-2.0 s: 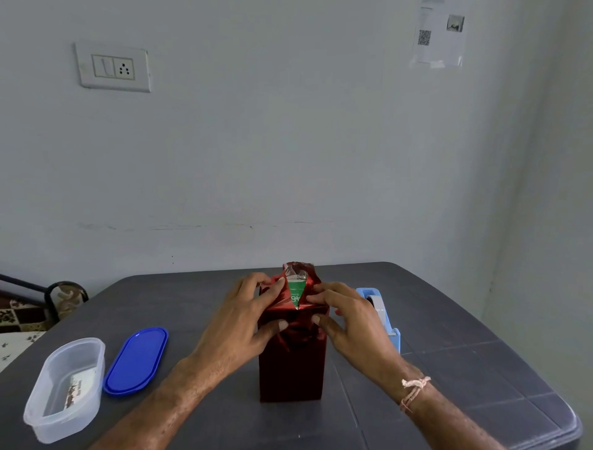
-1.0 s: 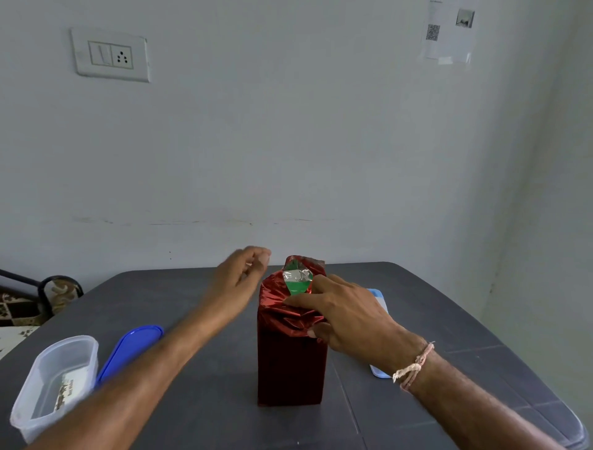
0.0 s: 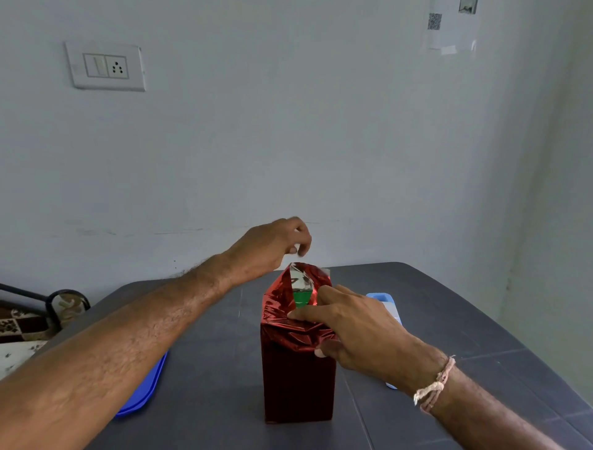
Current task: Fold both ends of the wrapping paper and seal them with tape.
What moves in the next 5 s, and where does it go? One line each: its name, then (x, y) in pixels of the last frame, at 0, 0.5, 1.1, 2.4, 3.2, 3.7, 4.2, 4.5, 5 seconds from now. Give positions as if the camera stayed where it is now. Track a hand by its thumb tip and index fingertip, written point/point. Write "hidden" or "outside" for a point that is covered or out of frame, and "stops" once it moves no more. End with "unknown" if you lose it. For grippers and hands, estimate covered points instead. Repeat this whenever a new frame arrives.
left hand: (287, 246)/(302, 253) (298, 269)/(305, 260) (286, 250)/(281, 250) (290, 309)/(290, 300) (297, 314)/(289, 281) (296, 315)/(289, 298) (297, 315)/(308, 279) (296, 315)/(309, 289) (296, 314)/(305, 284)
right hand: (311, 340)/(284, 300) (310, 344)/(285, 300) (310, 348)/(287, 300) (311, 365)/(304, 311) (308, 366)/(305, 311) (306, 365)/(304, 313) (306, 366)/(304, 313) (305, 366)/(304, 314) (308, 372)/(302, 312)

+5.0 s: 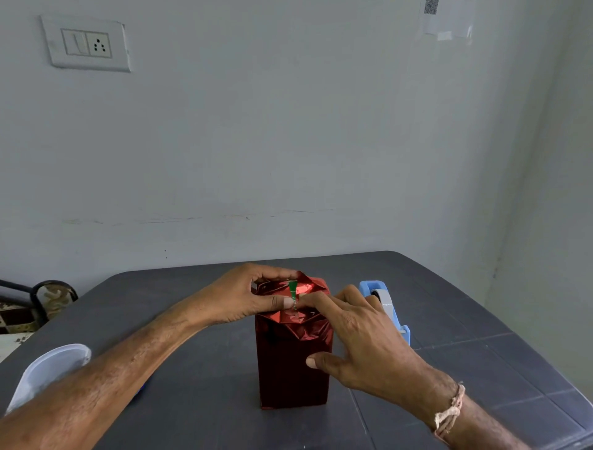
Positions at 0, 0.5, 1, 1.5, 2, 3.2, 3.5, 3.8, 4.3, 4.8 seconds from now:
left hand: (292, 301)/(300, 271) (297, 299)/(307, 275) (300, 308)/(307, 275) stops
right hand: (305, 358)/(298, 299) (305, 362)/(299, 305) (307, 370)/(301, 321) (309, 366)/(306, 323) (317, 337)/(325, 301) (393, 329)/(401, 329) (392, 321)/(392, 324) (395, 322)/(396, 329) (396, 335)/(400, 342) (400, 341)/(399, 350)

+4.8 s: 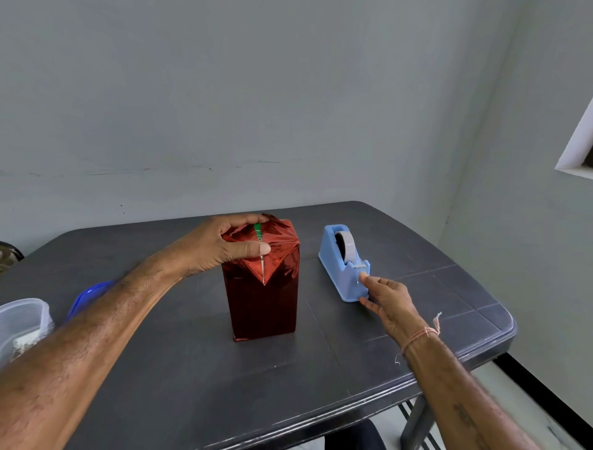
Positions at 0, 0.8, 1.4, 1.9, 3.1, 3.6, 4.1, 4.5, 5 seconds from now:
piece of clear tape: hidden (361, 275) (368, 283) (261, 219) hidden hidden hidden hidden hidden
left hand: (265, 248)/(273, 219) (266, 247)/(273, 218) (268, 248)/(272, 219) (269, 248)/(269, 219) (270, 245)/(266, 210) (269, 247)/(269, 211) (269, 247)/(267, 209) (260, 220)/(265, 196) (245, 261)/(239, 239)
right hand: (361, 275)/(360, 283) (360, 277)/(359, 286) (364, 285)/(362, 295) (261, 216)/(274, 228) unknown

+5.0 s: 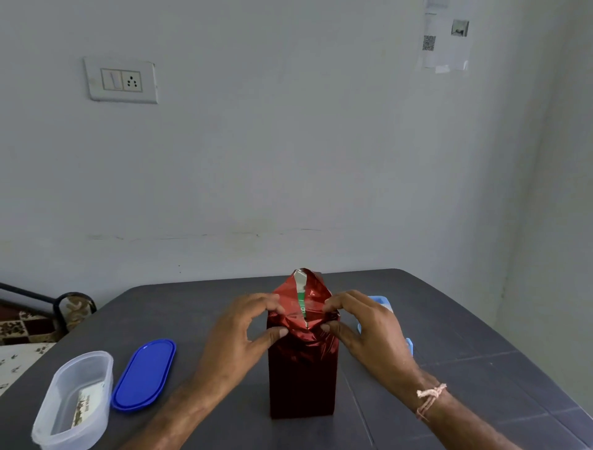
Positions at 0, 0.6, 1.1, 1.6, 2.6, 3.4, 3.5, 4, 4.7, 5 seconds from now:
left hand: (289, 334)/(284, 311) (290, 309)/(290, 303) (287, 304)/(288, 310) (289, 305)/(289, 307) (292, 309)/(281, 289) (288, 310)/(291, 307) (288, 311)/(294, 307) (305, 299)/(284, 273) (311, 296)/(302, 302) (309, 297)/(299, 300)
right hand: (321, 324)/(324, 309) (312, 304)/(317, 290) (304, 280)/(308, 281) (324, 305)/(332, 308) (323, 301)/(325, 304) (315, 298)/(323, 309) (314, 298)/(324, 311) (313, 302)/(333, 289) (317, 299)/(329, 292) (324, 293)/(330, 293)

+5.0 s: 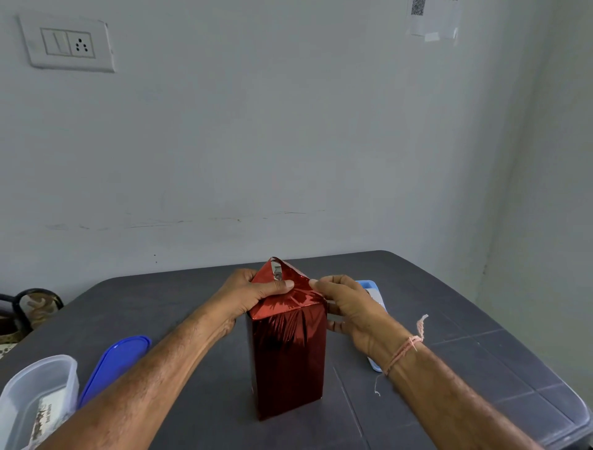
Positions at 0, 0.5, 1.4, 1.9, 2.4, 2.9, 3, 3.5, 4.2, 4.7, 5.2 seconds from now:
piece of clear tape: hidden hidden hidden hidden hidden hidden (392, 338) (402, 344) (297, 290) (293, 294) hidden
right hand: (309, 282)/(316, 281) (399, 312)/(401, 318) (385, 320)/(388, 326) (389, 335)/(394, 343) (394, 337)/(391, 346) (393, 340)/(392, 350) (392, 340)/(392, 351) (397, 344)/(392, 354) (293, 283)/(307, 293) (289, 291)/(308, 293) (290, 295)/(306, 293)

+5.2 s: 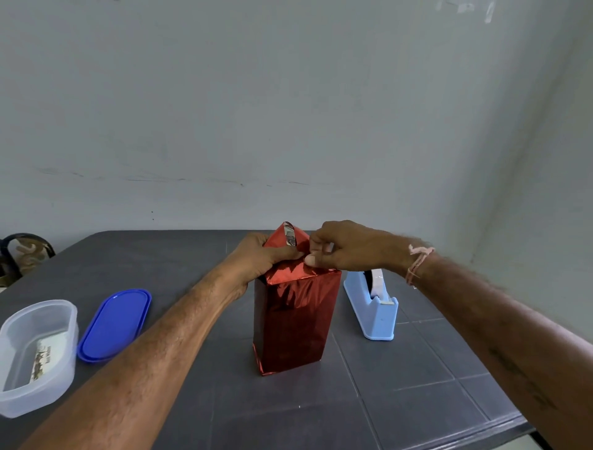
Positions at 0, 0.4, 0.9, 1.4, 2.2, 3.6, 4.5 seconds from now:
left hand: (303, 253)/(297, 256) (303, 254)/(296, 257) (305, 252)/(296, 258) (307, 252)/(296, 256) (300, 252)/(287, 254) stops
right hand: (304, 259)/(320, 259) (301, 261)/(318, 254) (303, 260)/(326, 254) (309, 254)/(320, 255) (389, 266)/(391, 272) (383, 306)/(382, 317) (380, 320)/(378, 329)

